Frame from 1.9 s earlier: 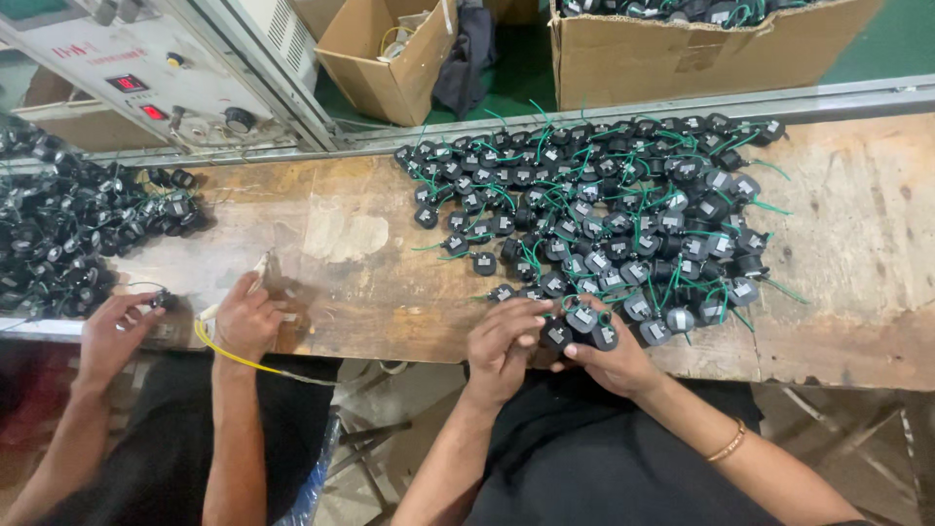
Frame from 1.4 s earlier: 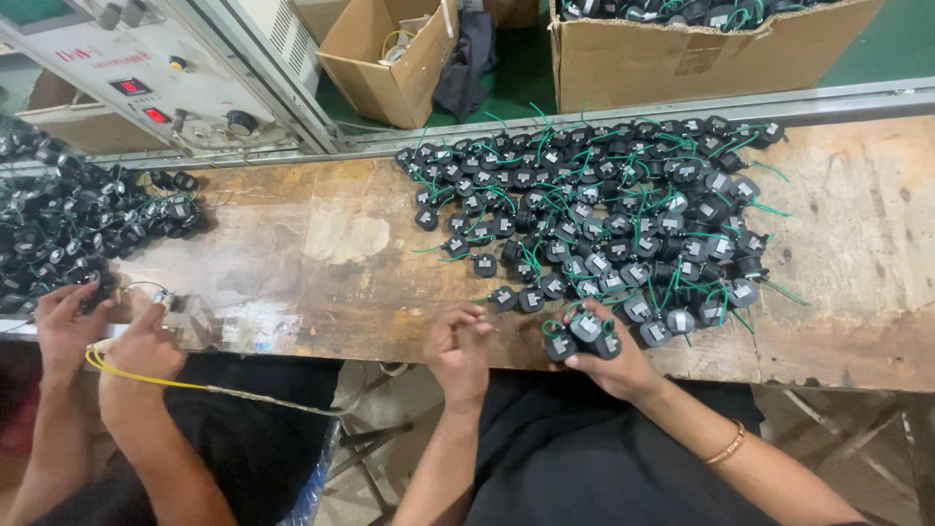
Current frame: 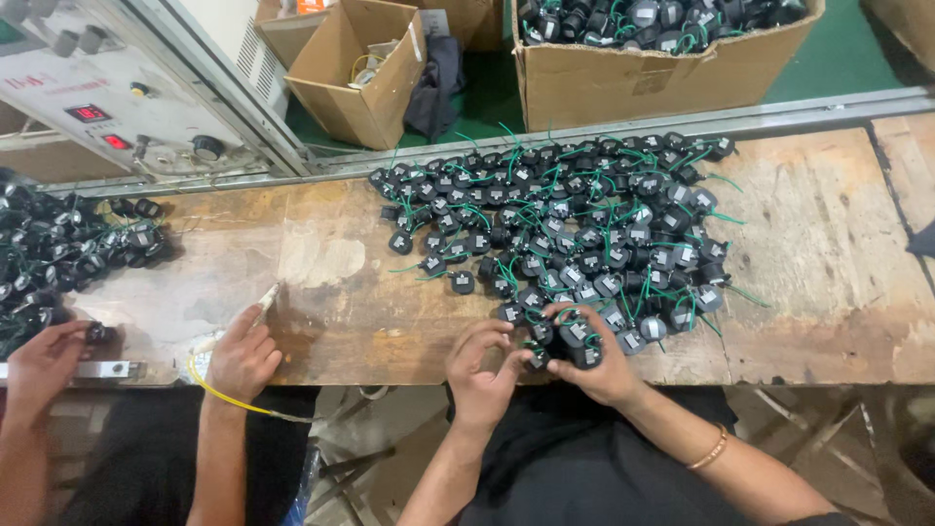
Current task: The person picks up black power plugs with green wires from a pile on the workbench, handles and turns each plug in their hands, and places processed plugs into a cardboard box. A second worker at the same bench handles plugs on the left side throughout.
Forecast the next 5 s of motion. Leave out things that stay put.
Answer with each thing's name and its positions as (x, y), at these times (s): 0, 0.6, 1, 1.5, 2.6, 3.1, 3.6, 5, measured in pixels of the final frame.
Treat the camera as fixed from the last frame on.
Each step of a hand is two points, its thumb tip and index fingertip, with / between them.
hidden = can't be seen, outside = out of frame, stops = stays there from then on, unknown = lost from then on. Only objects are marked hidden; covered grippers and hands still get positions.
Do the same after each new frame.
bunch of black plugs with green wires: (574, 338) (614, 26) hidden hidden hidden hidden hidden hidden
bunch of black plugs with green wires: (462, 282) (462, 282) (462, 282) (455, 310) (549, 362) (557, 353) (549, 366) (545, 369)
left hand: (518, 348)/(500, 345) (457, 309)/(451, 309) (471, 304)/(448, 282) (471, 310)/(452, 298) (518, 318)/(501, 313) (483, 331)/(476, 319) (531, 353)/(537, 343) (518, 345)/(524, 344)
right hand: (548, 362)/(559, 317) (605, 26)/outside (567, 35)/(567, 21) (537, 358)/(520, 336) (533, 379)/(534, 352) (535, 365)/(535, 324) (534, 391)/(529, 348) (533, 396)/(528, 352)

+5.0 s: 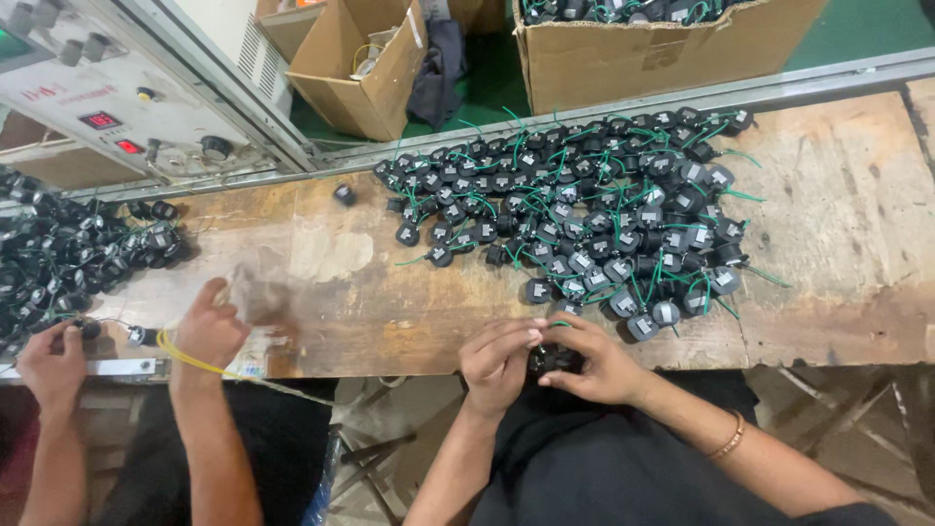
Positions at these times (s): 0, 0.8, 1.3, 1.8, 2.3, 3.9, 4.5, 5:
bunch of black plugs with green wires: (555, 358) (560, 354) (586, 347) (577, 353) (568, 359) (584, 330) (589, 322) hidden
left hand: (528, 334)/(533, 333) (552, 352)/(542, 339) (506, 267)/(508, 238) (543, 322)/(543, 315) (547, 339)/(527, 334) (548, 342)/(537, 333) (539, 326)/(535, 318) (448, 273)/(419, 258)
right hand: (546, 384)/(539, 340) (547, 376)/(543, 341) (575, 373)/(576, 341) (558, 372)/(556, 324) (549, 373)/(543, 338) (560, 349)/(563, 312) (580, 350)/(567, 300) unknown

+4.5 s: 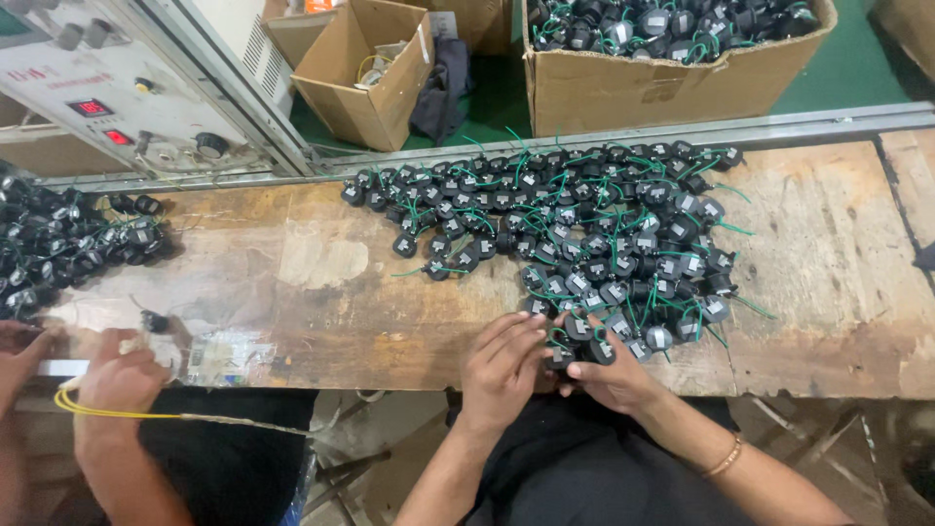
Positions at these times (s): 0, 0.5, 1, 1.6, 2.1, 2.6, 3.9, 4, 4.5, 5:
bunch of black plugs with green wires: (435, 269) (435, 269) (443, 274) (452, 313) (551, 362) (550, 376) (571, 360) (573, 359) (567, 368) (567, 359)
left hand: (533, 345)/(530, 336) (442, 287)/(413, 270) (470, 283)/(429, 251) (452, 314)/(443, 305) (535, 355)/(537, 347) (476, 291)/(466, 275) (519, 372)/(515, 346) (503, 353)/(497, 336) (532, 357)/(538, 348) (532, 373)/(540, 350)

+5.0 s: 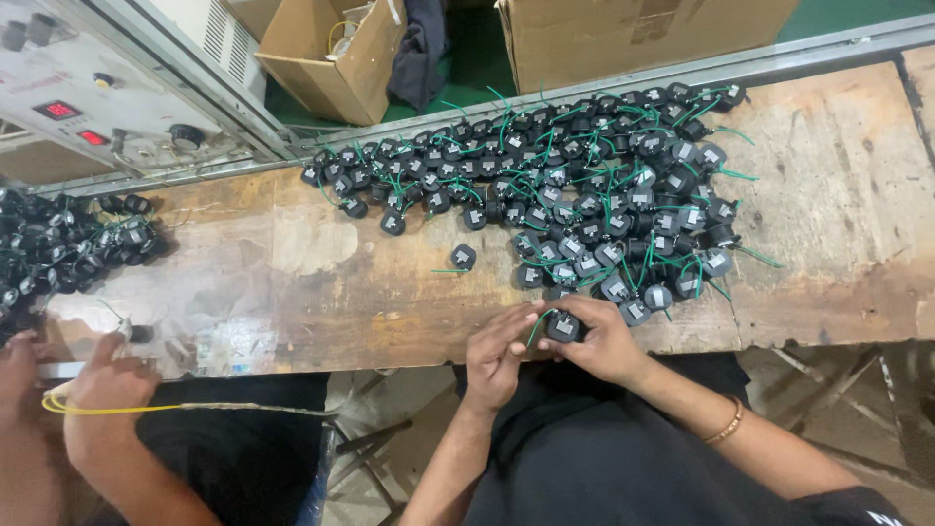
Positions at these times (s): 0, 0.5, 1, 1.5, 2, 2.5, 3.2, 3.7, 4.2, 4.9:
bunch of black plugs with green wires: (564, 326) (553, 340) (570, 328) (572, 328) (561, 338) (573, 343) (579, 333) (569, 341) (604, 306) (591, 315)
black plug with green wire: (463, 257) (463, 257) (470, 264) (510, 329) (559, 338) (573, 345) (592, 337) (576, 348) hidden hidden
left hand: (531, 342)/(537, 319) (535, 326)/(518, 329) (472, 264)/(462, 246) (511, 313)/(502, 298) (543, 354)/(542, 338) (530, 283)/(532, 271) (535, 304)/(539, 301) (550, 322)/(531, 321) (538, 278)/(519, 264) (540, 322)/(542, 312)
right hand: (542, 345)/(544, 314) (545, 351)/(543, 319) (550, 337)/(540, 317) (547, 351)/(546, 307) (556, 363)/(544, 321) (549, 373)/(553, 347) (561, 358)/(552, 308) (550, 350)/(553, 314) (614, 327)/(593, 289) (580, 334)/(572, 298)

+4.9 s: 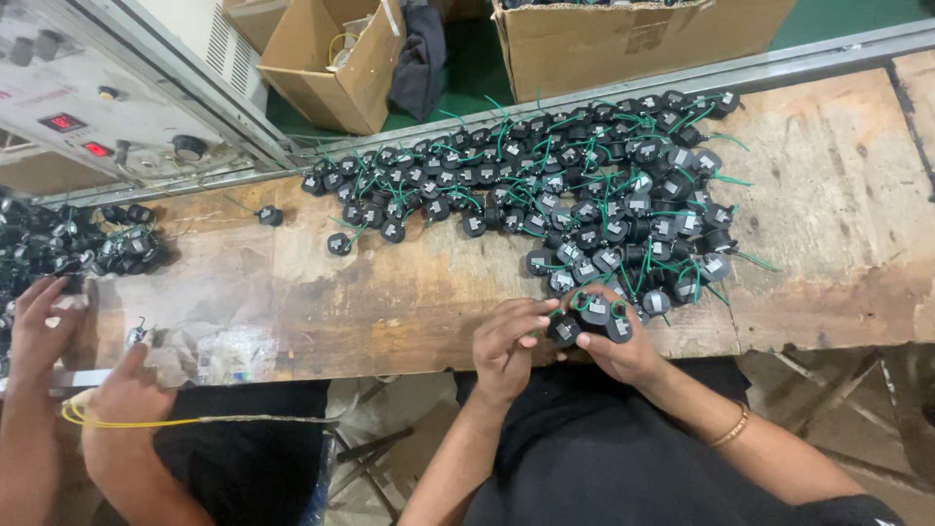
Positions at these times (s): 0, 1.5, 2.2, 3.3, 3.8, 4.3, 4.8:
bunch of black plugs with green wires: hidden hidden (489, 301) (563, 337) (562, 329) (561, 327) (551, 348)
left hand: (541, 329)/(542, 318) (548, 294)/(554, 255) (496, 288)/(499, 280) (514, 241)/(516, 230) (543, 303)/(546, 296) (554, 332)/(544, 314) (529, 342)/(530, 329)

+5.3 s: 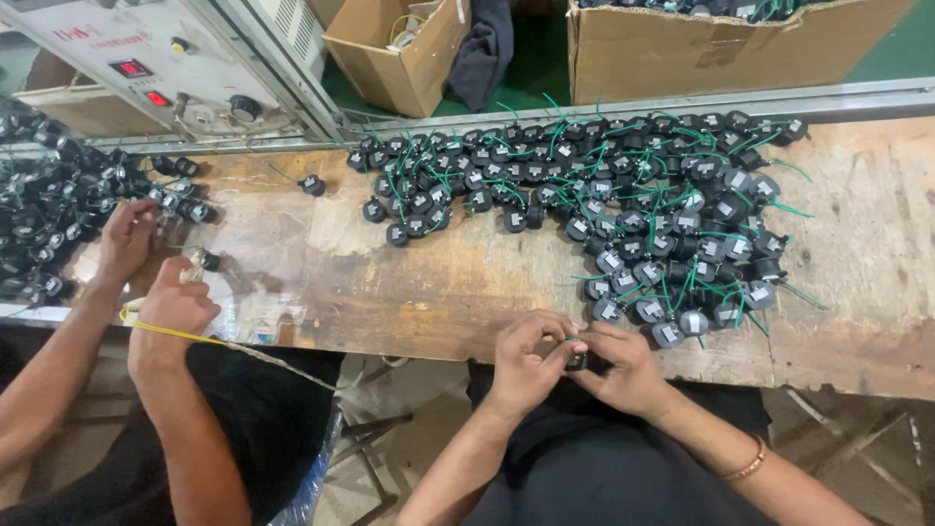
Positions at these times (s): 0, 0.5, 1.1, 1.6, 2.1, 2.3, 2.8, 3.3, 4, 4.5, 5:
bunch of black plugs with green wires: (577, 358) (573, 362) (575, 359) (572, 361) (563, 377) (558, 366) (590, 357) (605, 350) (586, 365) (618, 357) (615, 355)
black plug with green wire: (311, 186) (311, 186) (311, 186) (369, 156) (479, 231) (485, 240) hidden hidden hidden hidden hidden
black plug with green wire: hidden hidden hidden hidden hidden hidden (506, 299) (463, 300) (584, 365) (622, 362) (620, 363)
left hand: (582, 343)/(561, 336) (455, 211)/(420, 189) (537, 263)/(541, 242) (377, 140)/(347, 130) (495, 217)/(468, 200) (506, 227)/(477, 211) (478, 329)/(502, 304) (457, 305)/(455, 289) (561, 369)/(560, 357) (512, 295)/(506, 281) (524, 316)/(531, 312)
right hand: (566, 371)/(573, 346) (558, 379)/(562, 353) (559, 375)/(565, 349) (555, 377)/(560, 351) (551, 386)/(552, 365) (546, 377)/(546, 356) (569, 368)/(557, 340) (581, 355)/(576, 341) (571, 397)/(570, 361) (575, 383)/(587, 357) (575, 377)/(578, 325)

